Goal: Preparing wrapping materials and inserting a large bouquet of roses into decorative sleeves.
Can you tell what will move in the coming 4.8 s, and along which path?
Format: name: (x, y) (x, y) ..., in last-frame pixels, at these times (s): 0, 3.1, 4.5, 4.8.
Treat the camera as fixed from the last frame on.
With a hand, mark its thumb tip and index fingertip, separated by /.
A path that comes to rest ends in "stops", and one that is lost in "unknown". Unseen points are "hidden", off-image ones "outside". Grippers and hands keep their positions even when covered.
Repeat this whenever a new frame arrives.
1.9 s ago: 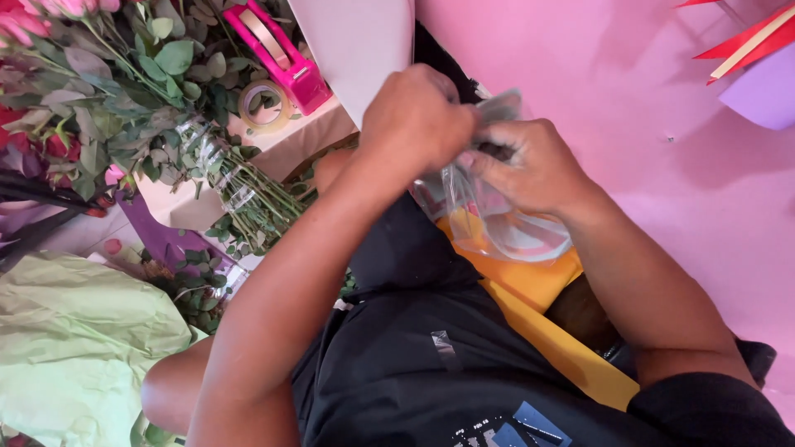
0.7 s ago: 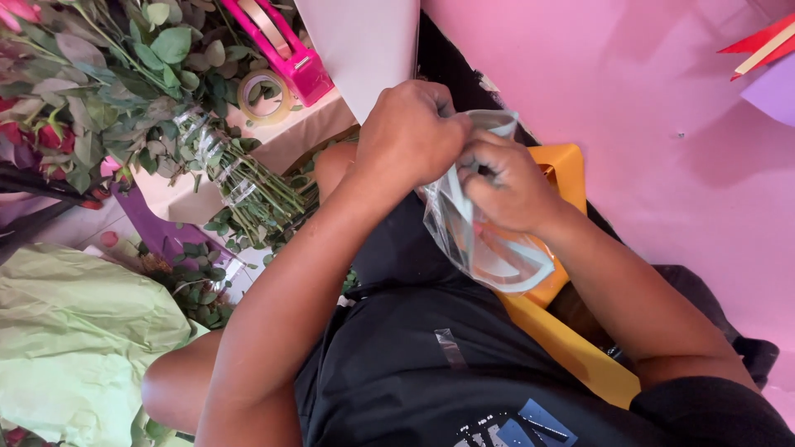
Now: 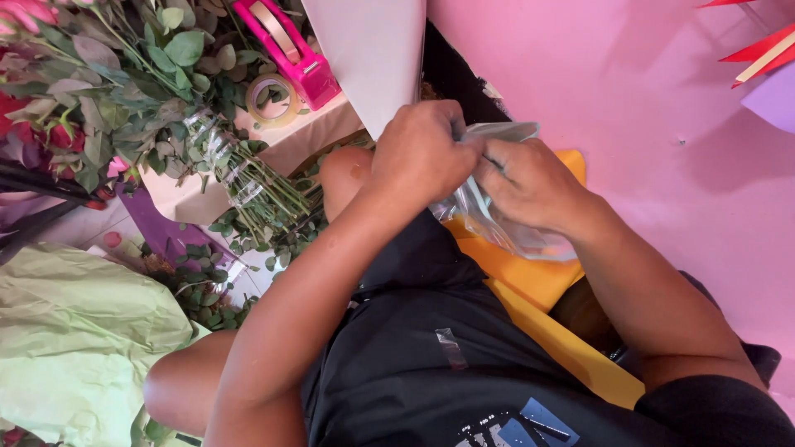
plastic pack of mint wrapping sheets: (503, 202) (594, 214) stops
white bordered wrapping sheet: (370, 50) outside outside (231, 9)
left hand: (468, 145)/(458, 144) (200, 71)/(222, 67) (333, 195)/(364, 190) (283, 114)/(350, 89)
right hand: (478, 173)/(481, 181) (784, 12)/(762, 10) (329, 76)/(325, 67) (314, 34)/(310, 18)

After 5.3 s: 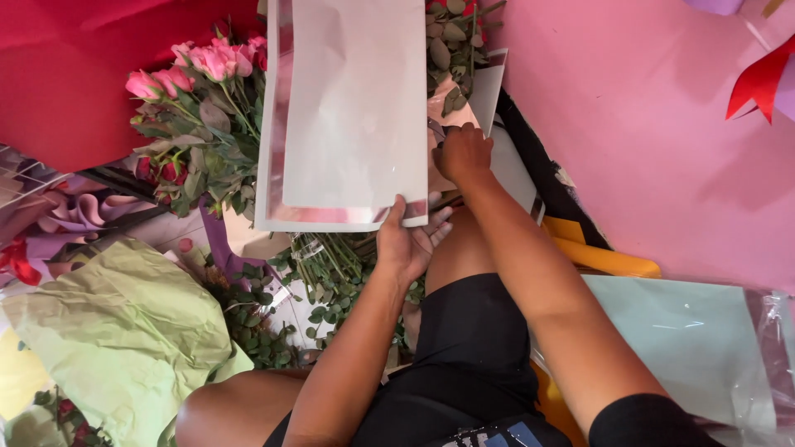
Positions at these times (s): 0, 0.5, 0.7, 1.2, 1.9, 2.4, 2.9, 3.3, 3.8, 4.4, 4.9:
black-handled scissors: (439, 133) (472, 195) (518, 209) (473, 288) (472, 236) stops
white bordered wrapping sheet: (348, 109) (347, 125) (356, 133) (368, 140) (377, 125) (378, 109) (376, 104) (377, 106) (375, 104) (375, 103) (376, 92)
left hand: (394, 193)/(432, 193) (382, 171)/(417, 170) (406, 163)/(437, 148) (426, 158)/(461, 144) (441, 175)/(478, 171) (438, 174)/(479, 183) (438, 174)/(479, 186) (435, 177)/(471, 178) stops
right hand: (441, 150)/(454, 140) (475, 196)/(487, 202) (504, 257)/(490, 243) (513, 345)/(459, 342) (527, 248)/(453, 277) (519, 247)/(454, 275) (514, 245)/(455, 274) (507, 246)/(454, 273) stops

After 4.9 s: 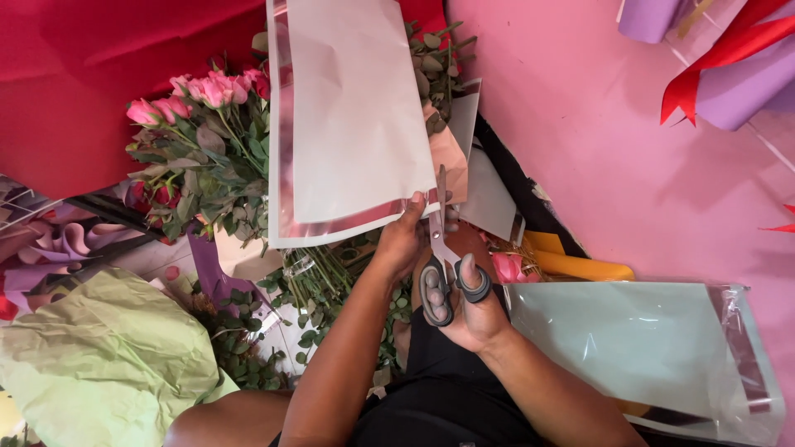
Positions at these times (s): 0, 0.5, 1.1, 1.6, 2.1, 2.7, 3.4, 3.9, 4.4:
black-handled scissors: (440, 243) (429, 248) (427, 255) (433, 249) (433, 240) (434, 196) (429, 176) (465, 148) (524, 129)
white bordered wrapping sheet: (350, 118) (351, 116) (355, 119) (352, 149) (350, 151) (360, 151) (366, 154) (394, 169) (417, 207)
left hand: (412, 193)/(444, 195) (394, 192)/(427, 199) (399, 195)/(409, 204) (401, 194)/(428, 207) (411, 192)/(430, 217) (398, 253)/(407, 224) (392, 258)/(397, 256) (401, 289)/(404, 273) (393, 341)/(403, 345)
right hand: (475, 250)/(432, 279) (460, 261)/(421, 283) (456, 269)/(419, 293) (471, 259)/(424, 287) (473, 246)/(424, 274) (459, 189)/(420, 216) (445, 161)/(415, 192) (484, 128)/(451, 161) (560, 111)/(518, 146)

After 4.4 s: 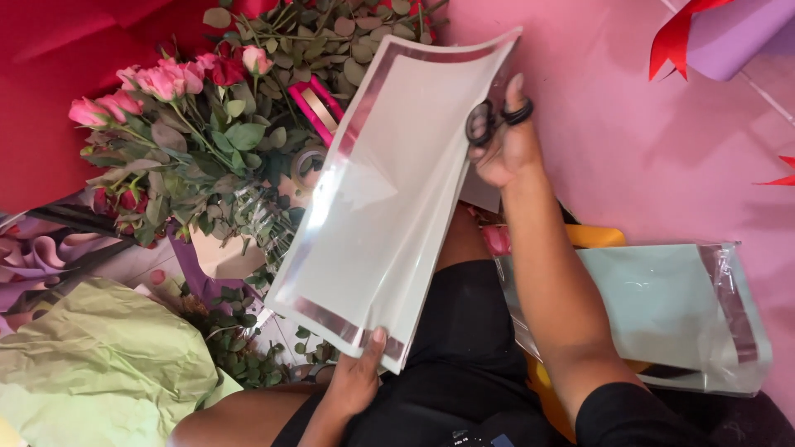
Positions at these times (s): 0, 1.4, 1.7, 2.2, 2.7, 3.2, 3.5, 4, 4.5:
black-handled scissors: (496, 99) (395, 149) stops
white bordered wrapping sheet: (391, 192) (398, 275) (453, 235) (429, 244) (437, 240) (427, 237) (430, 243) (431, 239) (434, 235)
left hand: (377, 335)/(390, 335) (415, 398)/(420, 406) (453, 357)/(452, 342) (478, 306)/(458, 305) (472, 301)/(452, 316) (475, 313)/(452, 317) (461, 290)/(452, 325) (463, 297)/(453, 308) (462, 290)/(457, 305)
right hand: (529, 78)/(488, 119) (456, 207)/(472, 213) (540, 167)/(545, 177) (460, 283)/(457, 277) (464, 272)/(461, 271) (450, 297)/(452, 284) (469, 263)/(466, 263) (462, 305)/(464, 278) (467, 285)/(465, 284)

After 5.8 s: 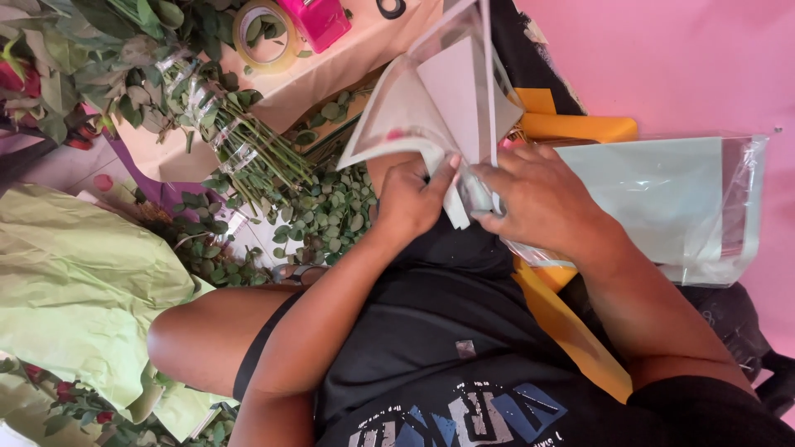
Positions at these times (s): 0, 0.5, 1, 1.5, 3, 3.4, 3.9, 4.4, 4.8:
white bordered wrapping sheet: (429, 106) (433, 106) (441, 96) (482, 113) hidden outside (77, 117) (159, 142) (146, 156)
white bordered wrapping sheet: hidden hidden hidden hidden hidden (239, 130) (339, 100) (199, 42) (218, 48)
white bordered wrapping sheet: hidden hidden hidden hidden (406, 217) (391, 187) stops
left hand: (457, 159)/(442, 196) (442, 111)/(437, 166) (461, 131)/(447, 170) (458, 171)/(446, 178) (318, 103)/(385, 110) (20, 181)/(103, 112) (33, 201)/(40, 170) (100, 160)/(90, 143) (92, 154)/(99, 158)
right hand: (481, 219)/(477, 171) (477, 185)/(472, 166) (509, 153)/(504, 166) (593, 71)/(595, 61) unknown

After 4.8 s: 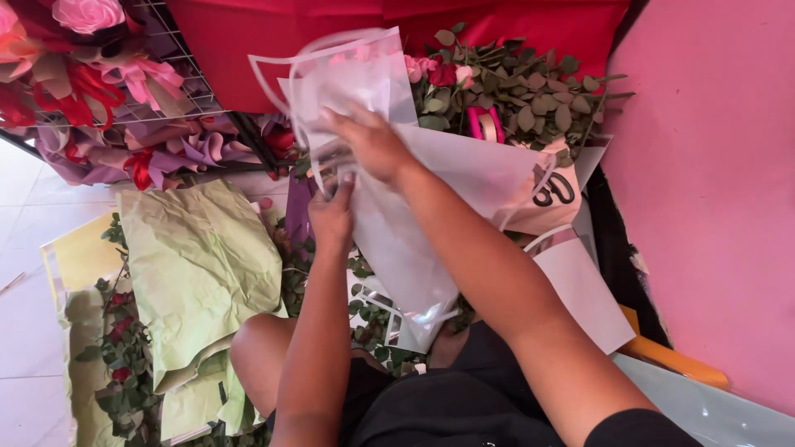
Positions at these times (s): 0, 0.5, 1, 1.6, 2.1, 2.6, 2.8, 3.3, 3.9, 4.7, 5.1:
white bordered wrapping sheet: (379, 199) (360, 196) (356, 220) (350, 101) (403, 213) (391, 117) (392, 170) (391, 189) (390, 167) (404, 193) (391, 191)
white bordered wrapping sheet: (472, 174) (491, 194) (468, 184) (562, 212) (560, 191) (463, 229) (472, 233) (457, 193) (475, 194) (423, 182) (413, 186)
left hand: (347, 180)/(346, 183) (327, 180)/(331, 162) (303, 174)/(316, 155) (291, 112)/(298, 79) (367, 165)/(359, 170) (358, 84)/(361, 82) (372, 155)/(365, 161) (368, 185)/(370, 183) (359, 133)/(355, 131) (380, 171)/(381, 152) (359, 192)/(359, 188)
right hand: (333, 111)/(330, 89) (427, 207)/(442, 135) (402, 200)/(401, 192) (622, 76)/(602, 61) (588, 99)/(581, 114) (486, 155)/(479, 152) (485, 165)/(490, 159) (475, 171)/(478, 173) (506, 116)/(493, 110) (485, 167)/(485, 159) (466, 167)/(470, 174)

